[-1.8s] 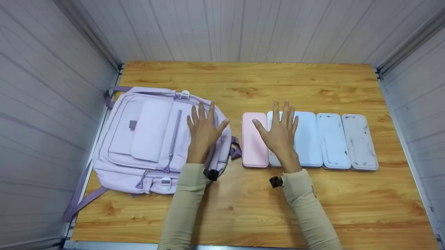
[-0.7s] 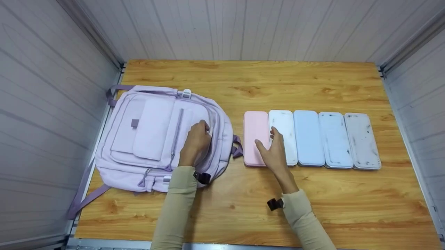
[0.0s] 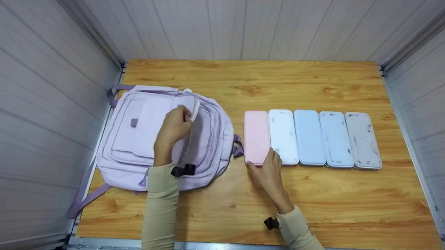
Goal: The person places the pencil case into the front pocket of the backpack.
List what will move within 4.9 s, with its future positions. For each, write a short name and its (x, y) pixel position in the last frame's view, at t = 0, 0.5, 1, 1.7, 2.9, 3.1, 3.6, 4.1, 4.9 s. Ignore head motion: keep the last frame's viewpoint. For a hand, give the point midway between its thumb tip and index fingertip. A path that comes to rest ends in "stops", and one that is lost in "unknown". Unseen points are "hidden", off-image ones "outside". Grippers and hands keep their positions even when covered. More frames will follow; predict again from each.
pink pencil case: (257, 138) (254, 136) (254, 136) (255, 135) (234, 121) (224, 122) (203, 128) (201, 124) (191, 121)
left hand: (187, 118) (177, 111) (172, 109) (171, 109) (167, 106) stops
right hand: (258, 153) (253, 152) (253, 151) (260, 149) (247, 134) (239, 133) (222, 134) (223, 130) (214, 123)

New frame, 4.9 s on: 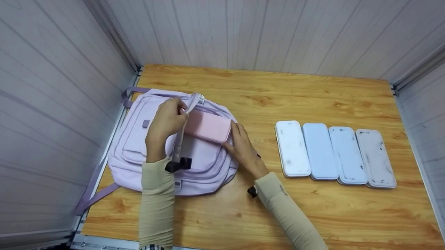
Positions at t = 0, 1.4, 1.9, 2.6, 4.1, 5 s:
pink pencil case: (204, 126) (193, 126) stops
right hand: (225, 130) (211, 126) (207, 127) (222, 121) (275, 132) (299, 159)

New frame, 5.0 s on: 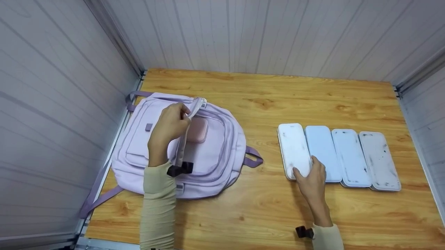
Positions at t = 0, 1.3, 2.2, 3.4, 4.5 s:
white pencil case: (295, 151) (293, 149) (295, 144) (273, 136) (229, 156)
right hand: (302, 162) (291, 165) (297, 161) (283, 154) (246, 170)

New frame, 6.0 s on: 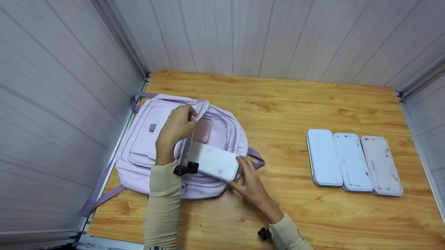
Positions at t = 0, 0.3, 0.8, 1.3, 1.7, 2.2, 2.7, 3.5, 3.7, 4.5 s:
white pencil case: (211, 161) (205, 159) (200, 158) (198, 156) (196, 153) stops
right hand: (230, 168) (222, 166) (213, 162) (207, 158) (202, 154) (204, 154) (206, 153) (228, 141) (241, 140) (283, 145)

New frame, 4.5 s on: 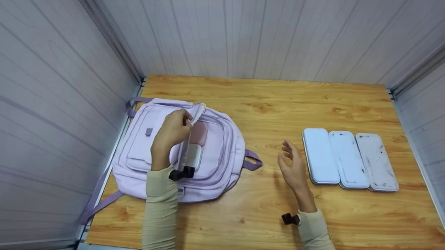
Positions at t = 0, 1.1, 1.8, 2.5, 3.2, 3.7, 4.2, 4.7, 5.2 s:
light blue pencil case: (321, 156) (320, 156) (320, 156) (320, 155) (317, 149) (300, 141) (275, 135) (256, 134) (245, 135)
right hand: (280, 146) (323, 171) (322, 172) (321, 172) (324, 166) (310, 157) (287, 150) (269, 148) (257, 148)

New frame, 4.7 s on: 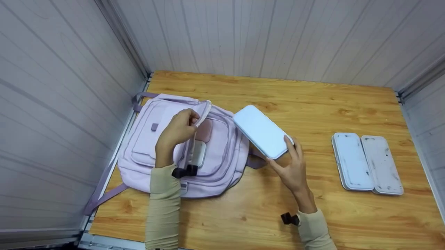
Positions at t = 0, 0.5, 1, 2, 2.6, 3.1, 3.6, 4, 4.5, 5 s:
light blue pencil case: (262, 132) (251, 133) (236, 136) (224, 135) (219, 131) (215, 130) (213, 130) (213, 128) (210, 129) (208, 128)
right hand: (274, 147) (262, 146) (248, 147) (243, 142) (239, 135) (228, 132) (221, 132) (222, 131) (220, 131) (217, 130)

